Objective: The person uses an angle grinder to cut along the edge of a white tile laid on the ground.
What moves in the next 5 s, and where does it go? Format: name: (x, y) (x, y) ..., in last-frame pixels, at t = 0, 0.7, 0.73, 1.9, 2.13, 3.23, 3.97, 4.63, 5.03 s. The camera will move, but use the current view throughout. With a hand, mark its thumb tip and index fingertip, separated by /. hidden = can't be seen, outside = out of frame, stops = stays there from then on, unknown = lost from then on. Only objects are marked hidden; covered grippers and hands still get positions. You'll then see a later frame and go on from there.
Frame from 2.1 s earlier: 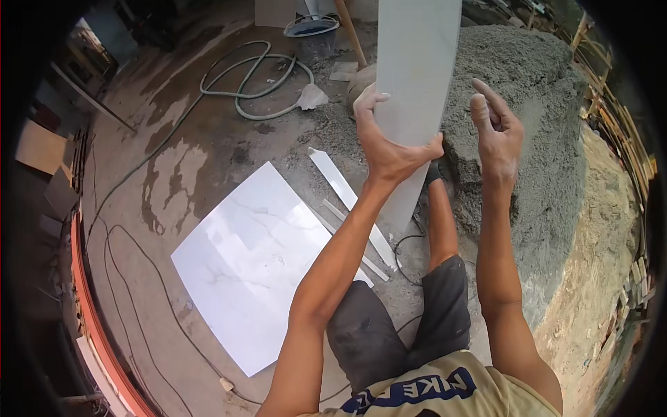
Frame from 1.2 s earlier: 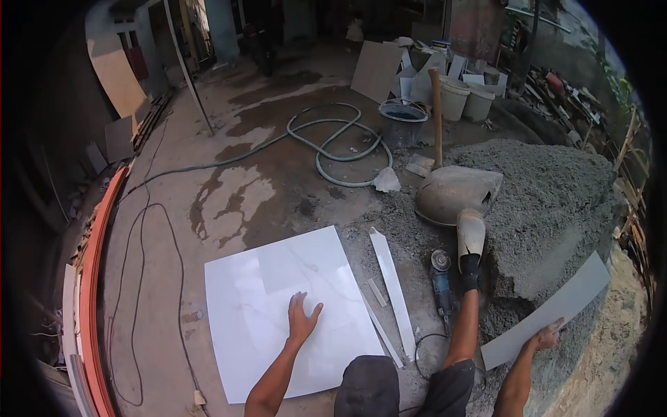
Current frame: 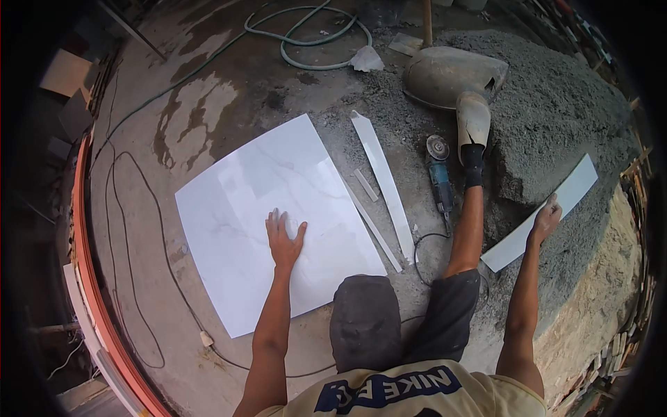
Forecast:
left hand: (305, 224)/(286, 213) (298, 220)/(279, 213) (298, 221)/(279, 213) (356, 353)/(355, 349) (353, 352)/(351, 349) (472, 190)/(461, 163) (489, 223)/(485, 203) (487, 228)/(483, 209) (487, 229)/(483, 212)
right hand: (554, 193)/(550, 203) (418, 225)/(417, 232) (416, 229)/(415, 237) (397, 204)/(410, 196) (406, 194)/(413, 190) (380, 201)/(381, 193) (355, 267)/(354, 249) (347, 291)/(344, 277) (346, 297)/(343, 285)

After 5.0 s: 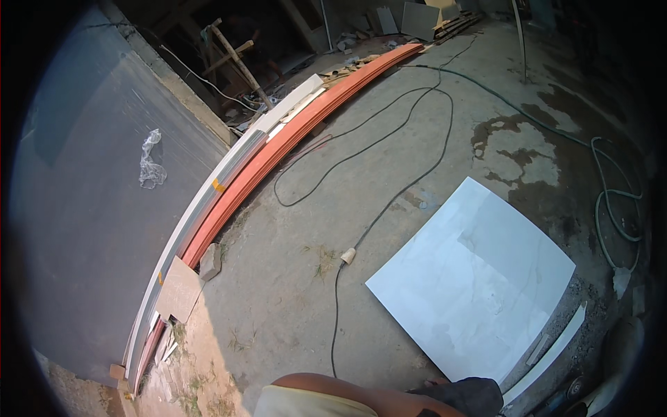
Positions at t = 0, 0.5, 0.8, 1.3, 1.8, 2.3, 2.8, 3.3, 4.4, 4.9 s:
teal angle grinder: (560, 399) (560, 399) (560, 399) (560, 399) (560, 399) (560, 399) (560, 399) (560, 399) (569, 381) (565, 342)
left hand: outside outside outside outside outside outside outside outside (566, 394)/(563, 362) (575, 355)/(571, 350)
right hand: (433, 373)/(442, 366) (428, 374)/(435, 369) (426, 375)/(432, 370) (420, 376)/(425, 373) (411, 378)/(415, 377) (407, 376)/(412, 375) (405, 379)/(410, 377) outside (550, 389)/(551, 398) (538, 372)/(547, 360)

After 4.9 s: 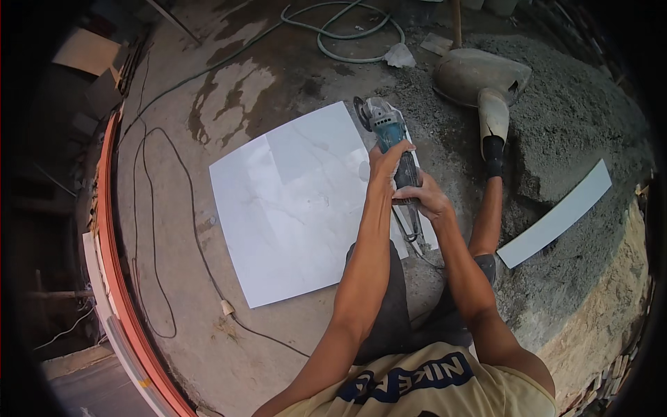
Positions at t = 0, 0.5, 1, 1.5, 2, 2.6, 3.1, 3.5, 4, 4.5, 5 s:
teal angle grinder: (394, 146) (407, 141) (416, 147) (452, 148) (441, 131) (430, 141) (424, 151) (424, 149) (410, 136) (404, 123) (395, 120)
left hand: (408, 144)/(402, 145) (426, 136)/(416, 141) (422, 140)/(425, 142) (432, 125)/(455, 134) (439, 124)/(434, 117) (430, 129)/(432, 144) (417, 128)/(426, 151) (407, 143)/(405, 153) (324, 207)/(298, 198) (315, 180)/(288, 173) (362, 195)/(353, 187)
right hand: (398, 191)/(396, 173) (404, 184)/(427, 169) (406, 187)/(409, 169) (439, 183)/(439, 174) (432, 160)/(438, 143) (420, 163)/(428, 151) (415, 170)/(425, 158) (412, 165)/(418, 155) (402, 137)/(397, 142) (393, 122)/(396, 129) (387, 122)/(392, 127)

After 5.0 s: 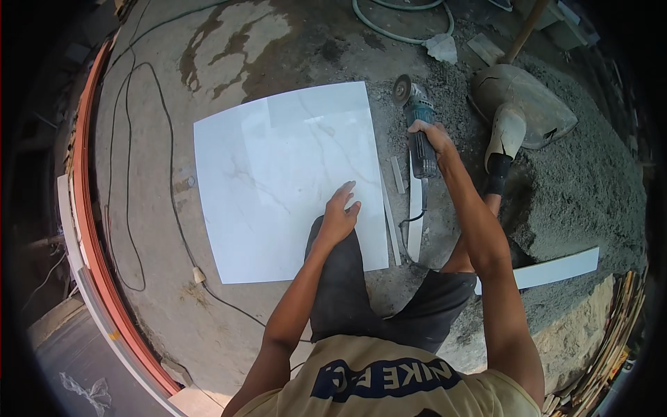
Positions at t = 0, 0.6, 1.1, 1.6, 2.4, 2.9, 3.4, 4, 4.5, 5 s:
teal angle grinder: (420, 125) (383, 97) (379, 94) (379, 94) (381, 93) (379, 93) (380, 96) (382, 105) (386, 115) (388, 124)
left hand: (361, 200)/(353, 184) (331, 129)/(300, 129) (401, 112)/(380, 105) (400, 112)/(379, 105) (401, 110)/(383, 103) (399, 110)/(382, 103) (400, 112)/(382, 106) (401, 123)/(381, 115) (405, 134)/(382, 126) (406, 145)/(386, 136)
right hand: (412, 127)/(414, 132) (373, 100)/(381, 102) (380, 109)/(377, 104) (381, 102)/(380, 99) (380, 106)/(378, 103) (381, 109)/(376, 102) (384, 109)/(380, 104) (383, 118)/(380, 113) (387, 128)/(381, 122) (388, 140)/(383, 132)

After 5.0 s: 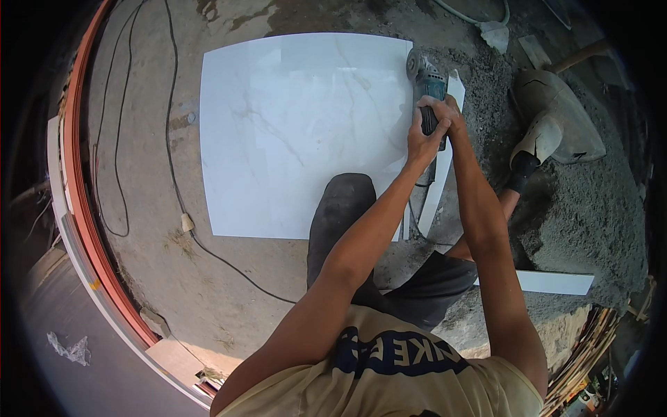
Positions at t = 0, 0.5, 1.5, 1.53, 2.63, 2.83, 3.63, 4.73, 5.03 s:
teal angle grinder: (430, 94) (431, 103) (429, 134) (429, 135) (432, 162) (426, 165) (425, 187) (419, 219) (443, 229)
left hand: (451, 121)/(426, 105) (450, 134)/(426, 117) (444, 167)/(422, 148) (445, 168)/(423, 149) (442, 199)/(420, 178) (440, 201)/(417, 180) (438, 225)/(415, 200) (429, 254)/(407, 229) (418, 308)/(415, 276)
right hand: (425, 110)/(421, 100) (425, 119)/(421, 113) (421, 143)/(430, 142) (421, 145)/(431, 143) (420, 173)/(428, 168) (419, 176)/(426, 171) (420, 200)/(417, 194) (413, 232)/(413, 222) (433, 235)/(436, 230)

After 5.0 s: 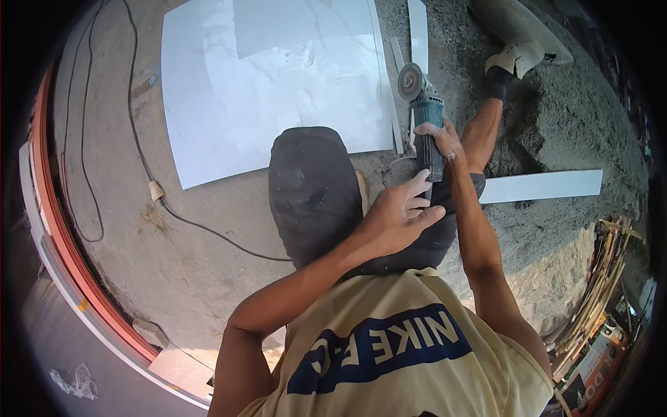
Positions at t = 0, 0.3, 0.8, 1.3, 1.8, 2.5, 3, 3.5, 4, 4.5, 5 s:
teal angle grinder: (427, 120) (469, 41) (539, 18) (543, 68) (424, 57) (392, 49) (386, 60) (390, 71) (399, 82) (400, 94) (401, 110)
right hand: (418, 126)/(420, 125) (459, 47)/(457, 52) (546, 27)/(531, 29) (554, 90)/(532, 73) (416, 71)/(416, 75) (391, 72)/(386, 68) (387, 82)/(382, 78) (391, 88)/(395, 87) (395, 95)/(399, 99) (397, 107)/(401, 114) (398, 127)/(401, 123)

